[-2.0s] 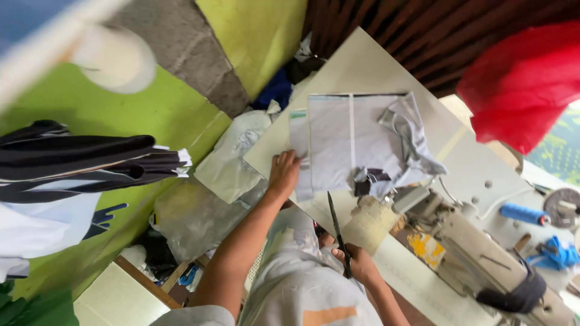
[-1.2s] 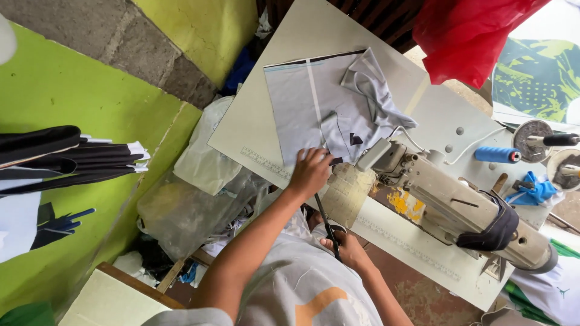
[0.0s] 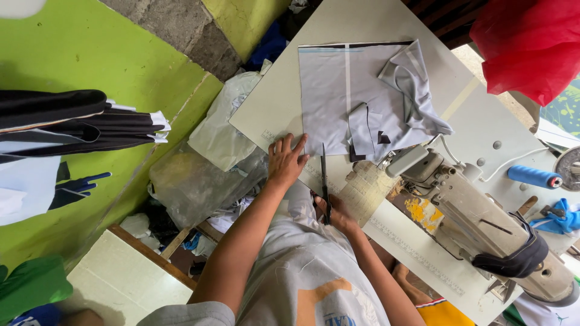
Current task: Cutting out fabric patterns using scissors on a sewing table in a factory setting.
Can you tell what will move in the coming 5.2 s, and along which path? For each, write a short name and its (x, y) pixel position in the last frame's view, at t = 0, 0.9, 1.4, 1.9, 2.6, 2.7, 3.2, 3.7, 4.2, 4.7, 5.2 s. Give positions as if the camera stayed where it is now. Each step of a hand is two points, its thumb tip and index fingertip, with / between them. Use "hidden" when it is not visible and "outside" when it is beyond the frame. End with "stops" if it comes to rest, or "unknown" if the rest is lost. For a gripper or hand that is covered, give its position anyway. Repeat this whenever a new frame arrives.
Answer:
black scissors: (325, 188) (325, 187) (326, 176) (323, 180) (338, 188) (340, 191) (340, 193) (340, 192) (341, 192) (341, 192) (329, 187)
left hand: (308, 155)/(305, 136) (308, 156)/(304, 136) (310, 158)/(305, 136) (306, 155)/(301, 132) (299, 158)/(290, 133) (296, 163)/(289, 138) (295, 168)/(289, 145) (297, 170)/(291, 146) (297, 170)/(290, 145) (297, 170)/(290, 146) (290, 153)/(287, 135)
right hand: (314, 196)/(319, 209) (311, 194)/(319, 208) (312, 184)/(320, 197) (311, 190)/(317, 194) (324, 197)/(327, 211) (324, 200)/(329, 214) (326, 203)/(327, 214) (323, 202)/(326, 215) (323, 202)/(327, 216) (323, 202)/(327, 217) (315, 196)/(317, 208)

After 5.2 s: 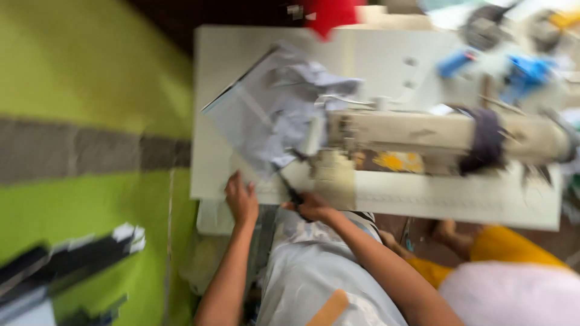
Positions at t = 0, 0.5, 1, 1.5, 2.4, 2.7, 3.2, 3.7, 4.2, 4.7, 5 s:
black scissors: (291, 190) (283, 189) (277, 188) (272, 187) (272, 178) (263, 173) (258, 170) (251, 163) (246, 154) (242, 147) (240, 146)
left hand: (251, 184)/(238, 172) (257, 178)/(241, 166) stops
right hand: (282, 205)/(296, 214) (277, 204)/(294, 210) (269, 204)/(286, 210) (263, 203)/(281, 209) (268, 191)/(283, 196) (256, 187)/(275, 193) (251, 185)/(272, 192) (244, 175)/(265, 184) (238, 166)/(260, 174) (235, 159)/(254, 167) (235, 156)/(253, 166)

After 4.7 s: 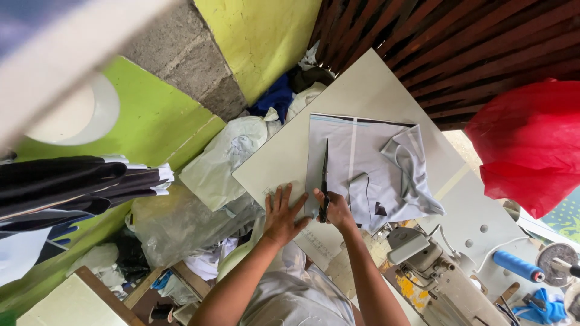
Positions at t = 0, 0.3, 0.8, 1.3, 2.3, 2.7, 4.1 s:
black scissors: (324, 183) (324, 181) (326, 171) (325, 160) (328, 238) (339, 291) (333, 261)
light gray fabric strip: hidden hidden hidden hidden (311, 176) (347, 183) (344, 205)
left hand: (310, 218)/(307, 195) (311, 218)/(307, 195) (311, 218)/(307, 195) (310, 218)/(306, 194) (305, 200)/(307, 187) (351, 189)/(349, 188) (301, 215)/(302, 191)
right hand: (312, 188)/(317, 206) (315, 186)/(318, 205) (314, 176)/(318, 194) (314, 164)/(319, 184) (318, 249)/(326, 262) (330, 302)/(340, 318) (318, 271)/(322, 286)

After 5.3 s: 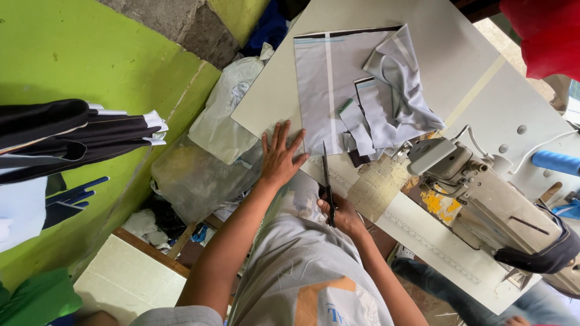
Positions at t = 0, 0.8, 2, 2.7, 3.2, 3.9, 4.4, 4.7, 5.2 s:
black scissors: (328, 187) (328, 187) (326, 170) (325, 156) (325, 150) (324, 131) (323, 124) (323, 119) (321, 109)
right hand: (312, 201)/(322, 210) (313, 199)/(322, 211) (312, 182)/(322, 196) (311, 170)/(323, 183) (311, 161)/(324, 175) (311, 140)/(324, 159) (309, 132)/(321, 151) (310, 127)/(322, 146) (310, 117)/(320, 138)

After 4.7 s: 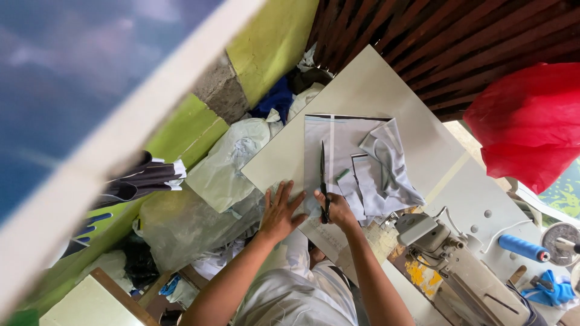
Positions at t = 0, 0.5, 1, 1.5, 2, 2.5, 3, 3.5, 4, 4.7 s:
black scissors: (324, 184) (323, 175) (323, 165) (324, 156) (327, 207) (341, 274) (352, 269) (364, 270) (407, 291) (425, 286)
light gray fabric strip: hidden hidden hidden (314, 162) (311, 157) (379, 214) hidden hidden hidden hidden
left hand: (307, 215)/(305, 193) (307, 214)/(306, 192) (306, 215)/(304, 193) (307, 215)/(305, 194) (303, 189)/(306, 171) (358, 210)/(361, 205) (304, 187)/(301, 165) (302, 186)/(298, 166) (302, 185)/(297, 165) (359, 233)/(376, 205)
right hand: (313, 190)/(320, 208) (313, 181)/(319, 200) (314, 169)/(319, 188) (313, 159)/(319, 179) (320, 209)/(321, 227) (331, 288)/(342, 299) (353, 300)/(349, 292) (365, 295)/(366, 280) (393, 303)/(404, 298) (410, 294)/(423, 293)

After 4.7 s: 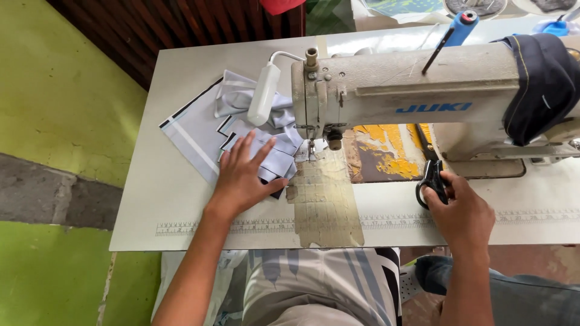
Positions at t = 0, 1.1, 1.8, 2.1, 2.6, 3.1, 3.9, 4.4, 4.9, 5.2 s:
black scissors: (431, 166) (447, 180) (450, 178) (458, 189) (463, 230) (422, 285) (305, 268) (276, 265) (271, 265) (268, 265)
large light gray fabric piece: (216, 118) (216, 118) (231, 134) (222, 152) (230, 160) (235, 157) (227, 149) stops
bunch of gray and black fabric strips: (265, 158) (396, 165) (393, 172) stops
left hand: (287, 181)/(273, 138) (400, 178)/(408, 147) (266, 167)/(251, 142) (249, 191)/(234, 164) (224, 138)/(222, 110) (238, 97)/(237, 72) (210, 233)/(197, 212) (210, 234)/(195, 211) (210, 233)/(193, 210) (209, 232)/(190, 209)
right hand: (428, 191)/(442, 176) (457, 196)/(452, 199) (452, 191)/(452, 202) (469, 206)/(463, 214) (475, 255)/(468, 255) outside/(429, 319) (325, 280)/(330, 300) (281, 285)/(307, 293) (275, 291)/(299, 293) (270, 291)/(294, 295)

